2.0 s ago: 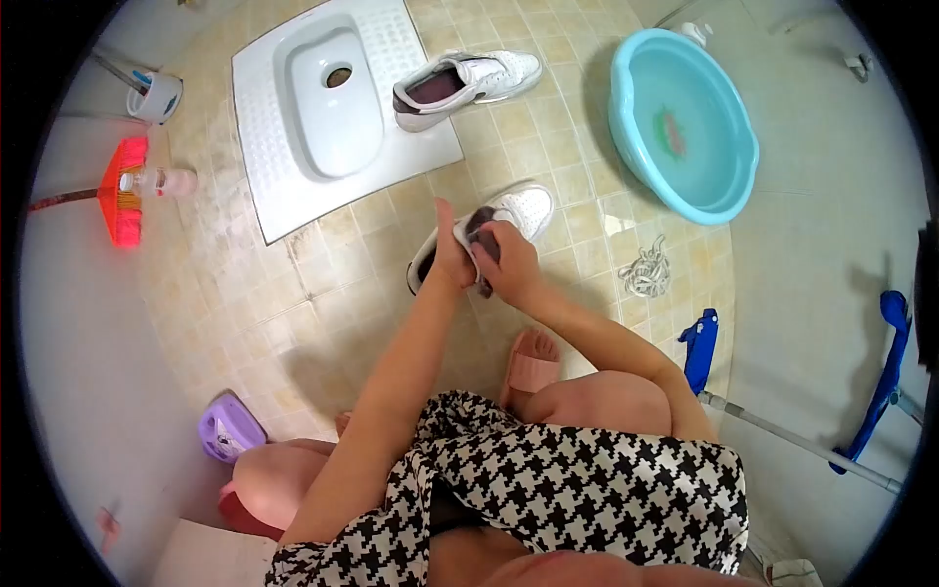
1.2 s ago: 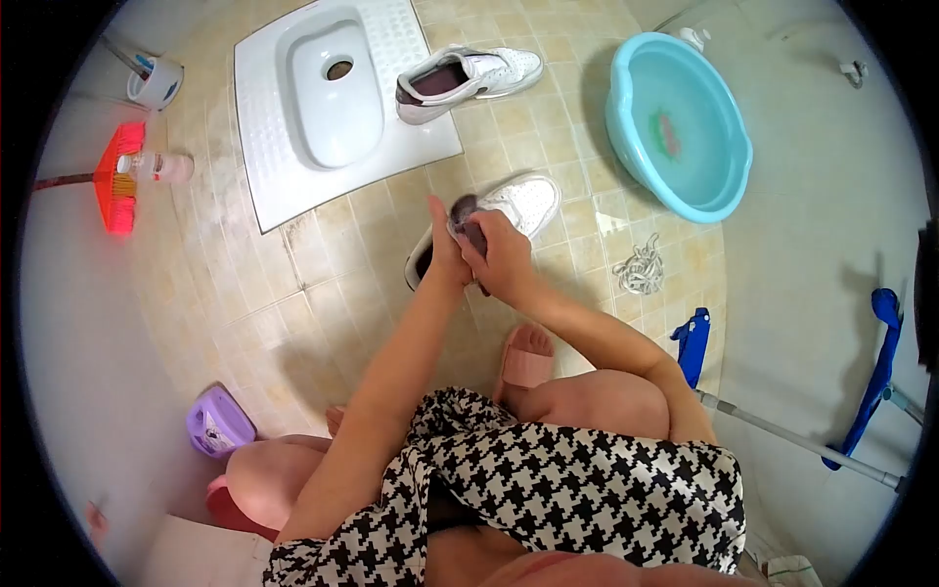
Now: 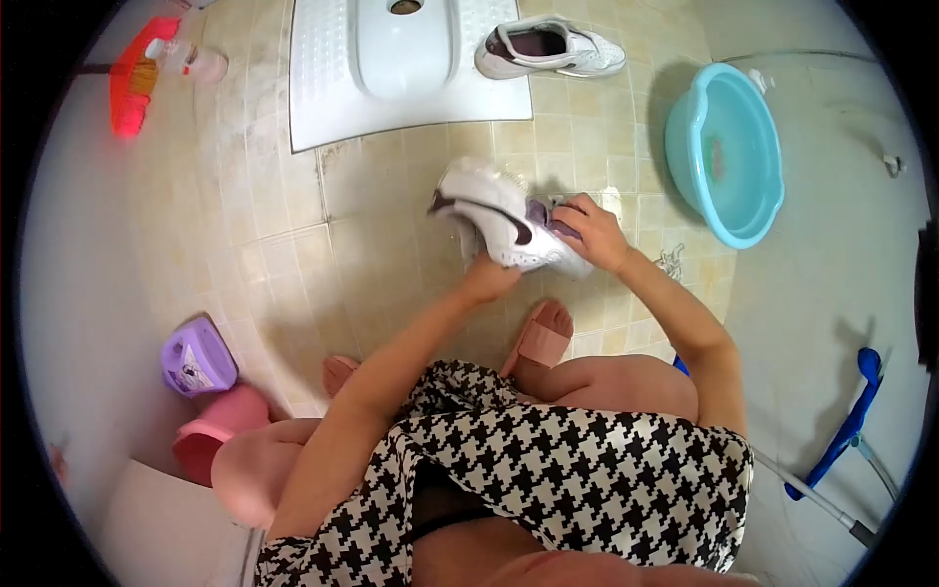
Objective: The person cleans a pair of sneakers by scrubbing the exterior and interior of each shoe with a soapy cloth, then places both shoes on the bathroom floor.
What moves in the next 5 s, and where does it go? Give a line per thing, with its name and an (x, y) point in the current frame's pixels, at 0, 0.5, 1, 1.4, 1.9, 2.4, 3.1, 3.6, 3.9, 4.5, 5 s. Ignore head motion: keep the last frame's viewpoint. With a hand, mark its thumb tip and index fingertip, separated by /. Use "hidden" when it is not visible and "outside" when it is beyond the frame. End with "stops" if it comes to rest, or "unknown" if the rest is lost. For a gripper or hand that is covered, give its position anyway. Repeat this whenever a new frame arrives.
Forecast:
white sneaker with dark swoosh: (502, 223) (497, 207) (501, 202) (491, 203) (491, 203) (499, 210) (501, 208) (504, 208) (507, 212) (506, 209) (514, 201)
soapy gray-purple cloth: (555, 220) (535, 243) (522, 236) (517, 230) (529, 239) (498, 167) (538, 208) (559, 235) (501, 160) (556, 230) (579, 256)
left hand: (517, 267)/(520, 251) (500, 252)/(509, 232) (499, 246)/(503, 224) (509, 242)/(512, 215) (505, 240)/(508, 225) (510, 226)/(509, 218) (510, 223)/(505, 224) (508, 223)/(503, 221) (509, 223)/(506, 221) (512, 216)/(510, 212) (517, 213)/(511, 209)
right hand: (559, 234)/(555, 217) (536, 253)/(532, 236) (517, 245)/(519, 228) (512, 241)/(514, 220) (527, 242)/(527, 215) (496, 178)/(504, 159) (536, 212)/(542, 195) (555, 233)/(560, 213) (501, 168)/(510, 153) (554, 233)/(562, 220) (568, 253)/(582, 239)

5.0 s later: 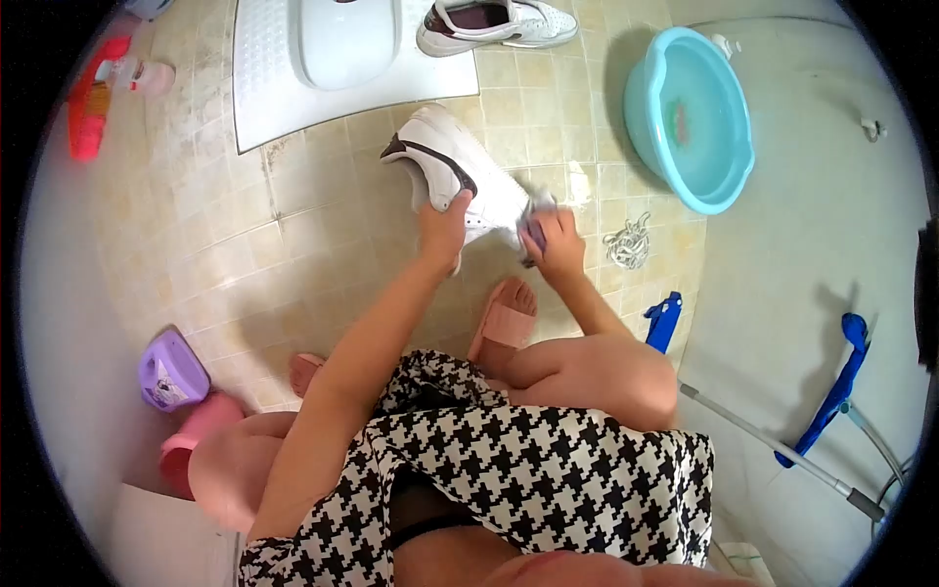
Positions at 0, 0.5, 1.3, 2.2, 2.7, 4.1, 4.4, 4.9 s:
white sneaker with dark swoosh: (462, 179) (455, 184) (454, 189) (449, 192) (412, 187) (270, 211) (220, 190) (155, 240)
soapy gray-purple cloth: (536, 230) (466, 177) (409, 147) (412, 149) (413, 113) (336, 147) (292, 160) (230, 211)
left hand: (465, 191)/(460, 188) (458, 197)/(453, 193) (463, 195)/(459, 182) (465, 202)/(459, 175) (430, 199)/(428, 171) (343, 172)/(335, 200) (261, 141)/(280, 157) (224, 246)/(205, 253)
right hand: (523, 229)/(537, 213) (468, 186)/(470, 164) (408, 155)/(402, 136) (410, 157)/(404, 140) (400, 116)/(404, 97) (321, 148)/(329, 141) (276, 159)/(287, 131) (207, 191)/(217, 164)

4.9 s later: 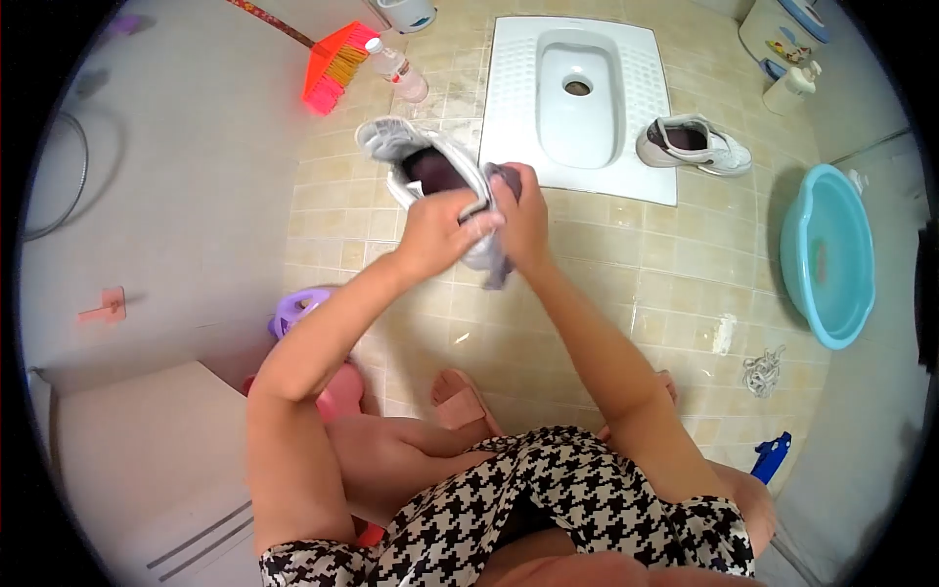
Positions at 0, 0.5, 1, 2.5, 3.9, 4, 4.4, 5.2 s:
white sneaker with dark swoosh: (437, 188) (437, 229) (415, 230) (481, 267) hidden hidden hidden hidden
soapy gray-purple cloth: (502, 205) (486, 196) (436, 236) (495, 215) (472, 233) (495, 181) (478, 226) (459, 243)
left hand: (497, 223)/(471, 222) (454, 255)/(435, 258) (389, 213)/(383, 233) (474, 268)/(477, 264) unknown
right hand: (494, 181)/(502, 168) (476, 186)/(486, 178) (421, 235)/(429, 208) (492, 215)/(499, 206) (469, 235)/(476, 221) (498, 187)/(502, 174) (479, 224)/(483, 205) (463, 251)/(458, 232)

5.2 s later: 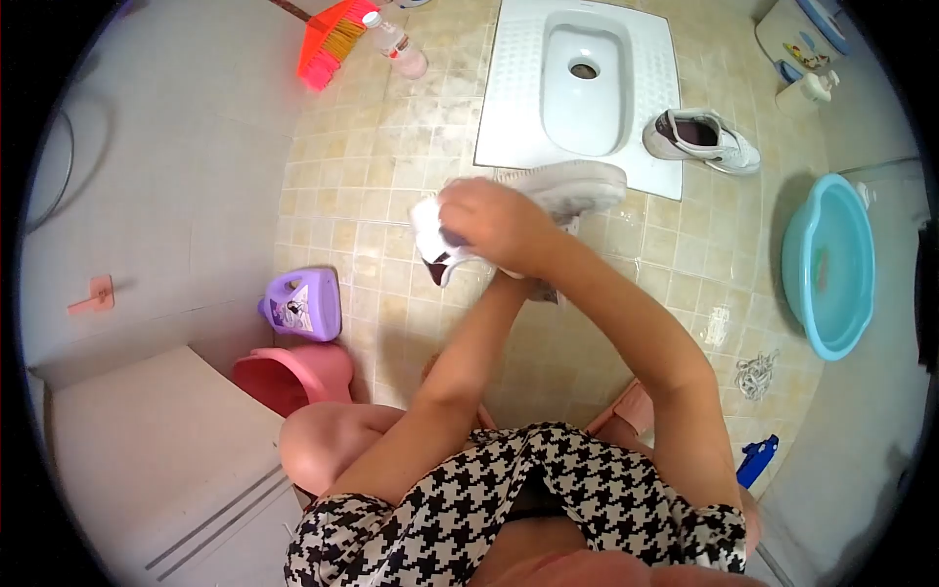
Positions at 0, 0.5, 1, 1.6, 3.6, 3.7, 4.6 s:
white sneaker with dark swoosh: hidden (544, 267) hidden hidden (564, 258) (560, 253) hidden
soapy gray-purple cloth: (453, 235) (516, 223) (523, 260) (488, 260) (627, 219) (612, 207) (538, 95)
right hand: (457, 244)/(453, 224) (517, 234)/(517, 217) (525, 267)/(521, 258) (496, 259)/(495, 252) (626, 225)/(631, 209) (611, 216)/(620, 203) (550, 102)/(559, 81)

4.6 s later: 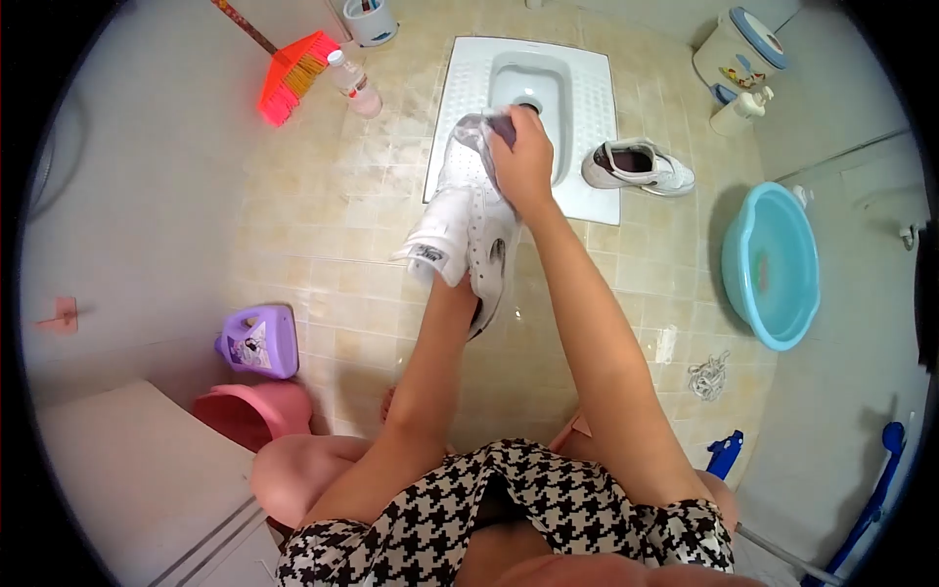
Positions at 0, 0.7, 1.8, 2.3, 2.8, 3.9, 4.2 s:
white sneaker with dark swoosh: hidden hidden hidden hidden hidden (479, 202) (465, 215)
soapy gray-purple cloth: (489, 135) (461, 224) (414, 235) (498, 213) (536, 171) (508, 126) (471, 138)
right hand: (499, 141)/(507, 122) (461, 251)/(479, 217) (426, 248)/(431, 210) (493, 217)/(500, 205) (532, 166)/(535, 164) (488, 142)/(498, 120) (473, 149)/(483, 127)

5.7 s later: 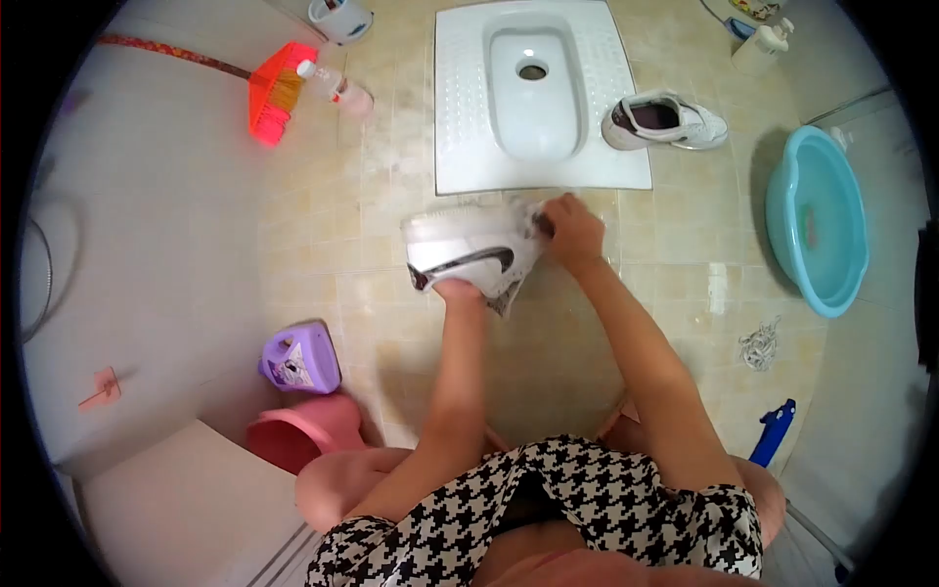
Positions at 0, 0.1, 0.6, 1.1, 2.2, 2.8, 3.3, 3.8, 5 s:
white sneaker with dark swoosh: (472, 249) (474, 253) (472, 219) (501, 257) (514, 252) (492, 207) (465, 179) (464, 186) (434, 219)
soapy gray-purple cloth: (540, 223) (562, 219) (543, 185) (505, 218) (570, 182) (525, 121) (530, 191) (465, 197) (489, 139)
left hand: (414, 246)/(445, 211) (419, 249)/(445, 218) (454, 202)/(476, 191) (480, 232)/(502, 218) (482, 237)/(507, 221) (449, 219)/(471, 190) (438, 211)/(443, 178) (406, 219)/(438, 182) (448, 220)/(472, 190)
right hand: (543, 225)/(548, 212) (559, 219)/(569, 209) (538, 195)/(552, 181) (507, 221)/(513, 204) (561, 190)/(573, 179) (526, 138)/(540, 113) (517, 199)/(539, 177) (466, 210)/(483, 194) (484, 158)/(487, 142)

